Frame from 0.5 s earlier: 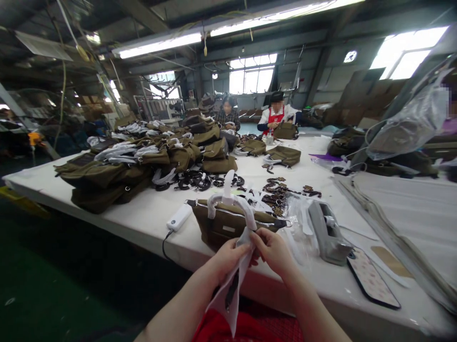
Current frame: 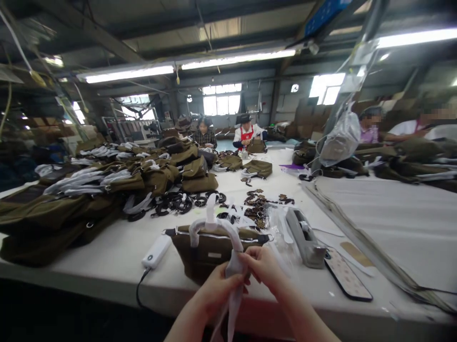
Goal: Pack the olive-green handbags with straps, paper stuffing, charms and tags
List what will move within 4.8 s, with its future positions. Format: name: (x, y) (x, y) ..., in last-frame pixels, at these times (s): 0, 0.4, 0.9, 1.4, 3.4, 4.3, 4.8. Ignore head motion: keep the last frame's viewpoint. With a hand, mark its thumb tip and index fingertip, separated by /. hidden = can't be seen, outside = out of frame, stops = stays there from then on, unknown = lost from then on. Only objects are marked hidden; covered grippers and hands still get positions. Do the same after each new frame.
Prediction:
charm in white paper sleeve: (233, 294) (233, 272) (235, 274) (230, 284) (223, 305) (222, 293) (225, 275)
left hand: (246, 274)/(248, 271) (243, 267)/(248, 273) (241, 263)/(244, 268) (241, 264)/(243, 267) (228, 253)/(242, 276) (218, 286)/(223, 283) (216, 297)/(219, 272)
right hand: (238, 251)/(246, 262) (237, 251)/(245, 261) (300, 240)/(301, 238) (314, 238)/(314, 242) (247, 260)/(250, 278) (223, 281)/(226, 292) (220, 272)/(225, 289)

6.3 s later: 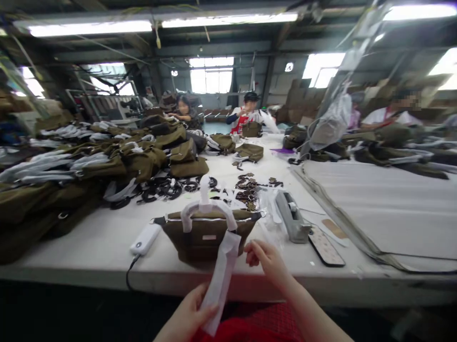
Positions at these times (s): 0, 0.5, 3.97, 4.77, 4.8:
charm in white paper sleeve: (221, 280) (219, 274) hidden (226, 250) (226, 251)
left hand: (217, 304)/(220, 284) (224, 294)/(225, 283) unknown
right hand: (253, 240)/(248, 252) (305, 217)/(304, 222) outside/(373, 341) (218, 256)/(218, 273) (217, 260)/(218, 277)

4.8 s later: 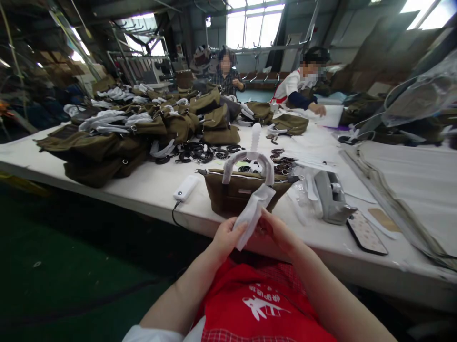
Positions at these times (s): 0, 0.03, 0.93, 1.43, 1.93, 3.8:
charm in white paper sleeve: (252, 215) (252, 215) (251, 221) (253, 218) (269, 220) (269, 220)
left hand: (249, 222)/(248, 225) (249, 222)/(248, 225) (243, 229)/(243, 232) (224, 225)/(219, 215) (193, 187)/(194, 183) unknown
right hand: (258, 210)/(254, 224) (257, 213)/(254, 227) (268, 206)/(258, 214) (256, 201)/(255, 208) (274, 202)/(278, 199) (392, 192)/(380, 196)

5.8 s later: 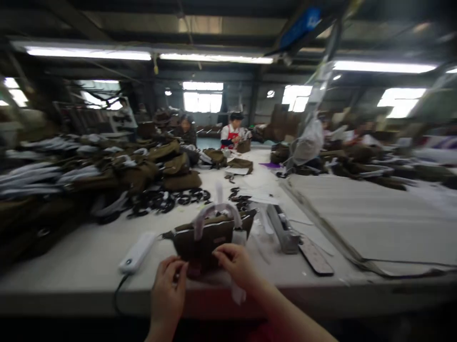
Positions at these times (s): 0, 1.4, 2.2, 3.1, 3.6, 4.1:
olive-green handbag with wrapped handles: (211, 243) (215, 246) (215, 245) (219, 232) (227, 227) (210, 243)
small pink hang tag: hidden (193, 255) (194, 252) hidden hidden (207, 260)
left hand: (185, 266)/(185, 266) (176, 230)/(179, 238) (178, 226)/(181, 235) unknown

